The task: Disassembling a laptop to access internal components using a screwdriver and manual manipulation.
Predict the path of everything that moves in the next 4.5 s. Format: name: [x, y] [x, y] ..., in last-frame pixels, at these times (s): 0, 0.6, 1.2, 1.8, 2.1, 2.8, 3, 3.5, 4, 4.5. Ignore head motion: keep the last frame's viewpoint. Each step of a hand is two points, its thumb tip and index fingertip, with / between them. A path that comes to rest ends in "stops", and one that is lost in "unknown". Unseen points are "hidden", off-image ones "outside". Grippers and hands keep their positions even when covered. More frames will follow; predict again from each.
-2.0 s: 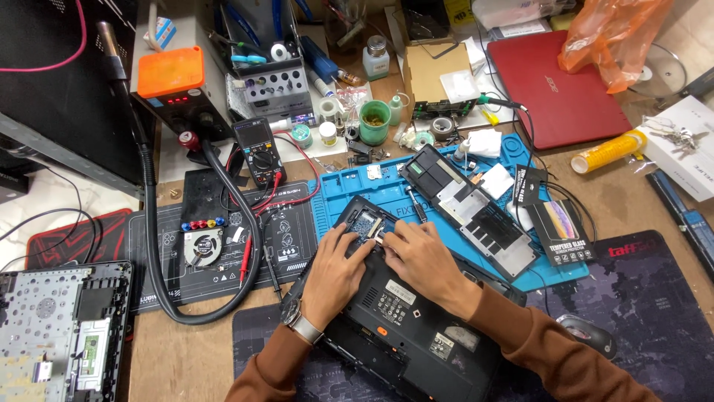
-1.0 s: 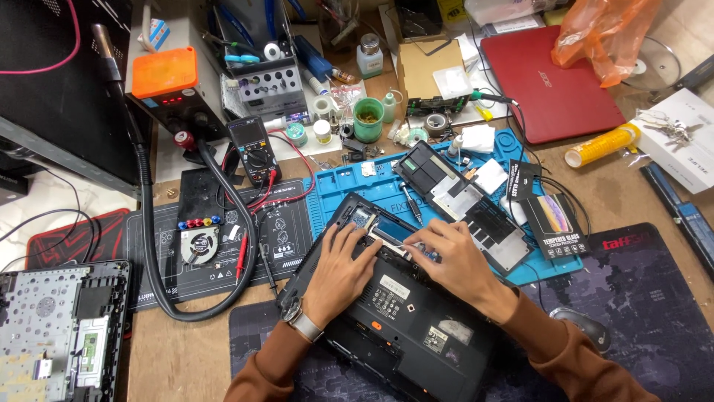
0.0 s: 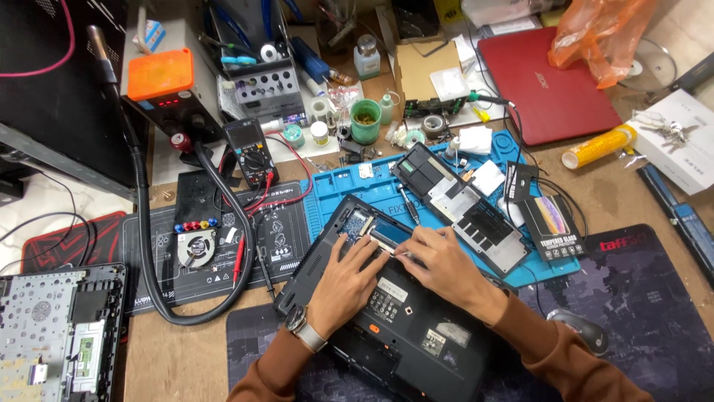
left hand: [376, 272]/[389, 254] [373, 275]/[390, 250] [372, 275]/[387, 253] [369, 274]/[387, 252] [370, 274]/[387, 253] [369, 273]/[383, 252] [369, 273]/[382, 251] [369, 273]/[382, 250] [366, 266]/[381, 251] [282, 252]/[287, 248]
right hand: [401, 258]/[400, 252] [394, 260]/[395, 254] [393, 261]/[394, 258] [391, 261]/[393, 257] [396, 262]/[397, 258] [391, 259]/[392, 256] [392, 256]/[393, 253] [401, 257]/[402, 256] [426, 239]/[421, 232] [432, 244]/[422, 239]

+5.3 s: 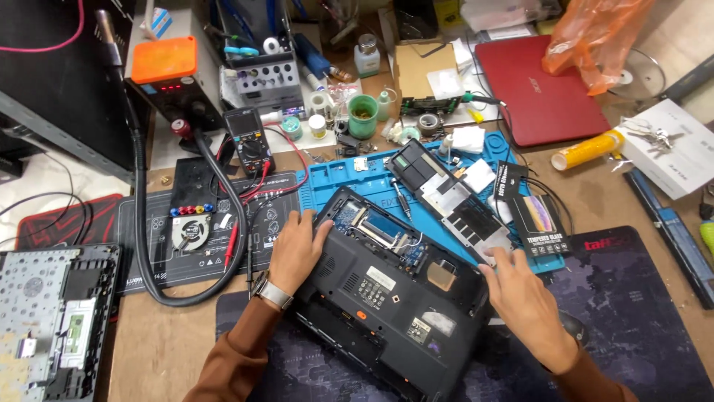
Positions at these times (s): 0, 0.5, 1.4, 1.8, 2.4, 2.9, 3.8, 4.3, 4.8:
black upside-down laptop: [383, 293] [382, 294] [346, 278] [351, 277] stops
left hand: [329, 222]/[315, 215] [329, 224]/[313, 228] [261, 258]/[246, 266] [269, 251]/[253, 255] [352, 258]/[344, 250] [357, 257]/[352, 236] [353, 257]/[352, 241] [332, 243]/[330, 241] [334, 244]/[333, 236]
right hand: [480, 270]/[489, 259] [471, 276]/[480, 277] [397, 198]/[402, 188] [405, 207]/[408, 201] [385, 218]/[390, 199] [360, 232]/[362, 234] [361, 214]/[354, 212] [357, 226]/[354, 214] [357, 227]/[361, 219]

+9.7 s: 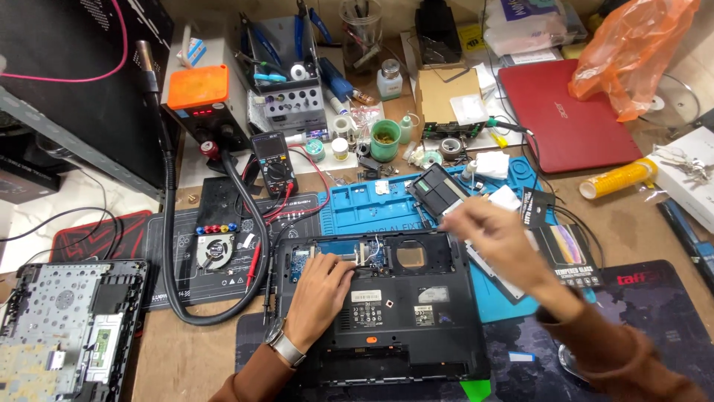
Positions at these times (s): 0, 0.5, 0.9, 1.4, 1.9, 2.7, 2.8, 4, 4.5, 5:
black and silver laptop cover panel: [460, 212] [460, 212] [460, 212] [460, 212] [460, 212] [460, 212] [460, 212] [460, 212] [460, 212] [476, 223]
left hand: [351, 275]/[352, 266] [351, 278]/[353, 265] [350, 280]/[355, 266] [349, 283]/[358, 265] [349, 282]/[359, 265] [350, 282]/[359, 264] [350, 282]/[359, 264] [351, 281]/[363, 264] [363, 261]/[364, 257] [415, 237]/[400, 230]
right hand: [450, 220]/[445, 231] [370, 252]/[370, 252] [377, 262]/[372, 252] [378, 263]/[369, 253] [370, 257]/[363, 244] [369, 269]/[364, 262] [369, 269]/[364, 262] [376, 258]/[373, 242] [423, 224]/[420, 212] [468, 207]/[469, 192]

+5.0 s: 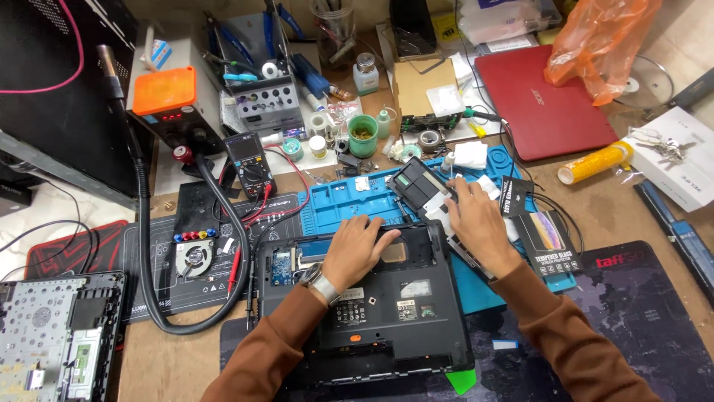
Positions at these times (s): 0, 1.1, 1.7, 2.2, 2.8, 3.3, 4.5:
black and silver laptop cover panel: [451, 217] [470, 213] [536, 212] [554, 235] [548, 236] stops
small black and silver screwdriver: [402, 210] [402, 210] [402, 210] [402, 210] [407, 210] [441, 197] [440, 208]
left hand: [396, 233]/[382, 226] [403, 244]/[390, 231] [423, 242]/[409, 231] [430, 246]/[409, 232] [416, 243]/[403, 234] [406, 236]/[397, 226] [355, 221]/[361, 210]
right hand: [448, 200]/[449, 185] [487, 190]/[479, 171] [562, 196]/[560, 169] [571, 224]/[578, 190] [405, 223]/[410, 204] [433, 199]/[438, 184] [433, 210]/[440, 199]

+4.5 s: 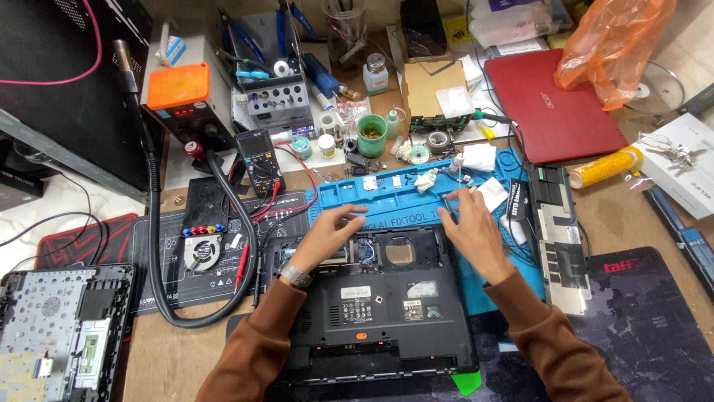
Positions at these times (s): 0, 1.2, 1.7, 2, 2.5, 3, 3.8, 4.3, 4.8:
left hand: [364, 219]/[370, 208] [346, 227]/[353, 221] stops
right hand: [442, 211]/[449, 200] [392, 228]/[394, 228] [391, 228]/[394, 229] [391, 228]/[394, 229] [390, 229]/[393, 230] [390, 230]/[393, 230] [389, 231]/[392, 229] [391, 232]/[390, 228] [398, 231]/[393, 227]

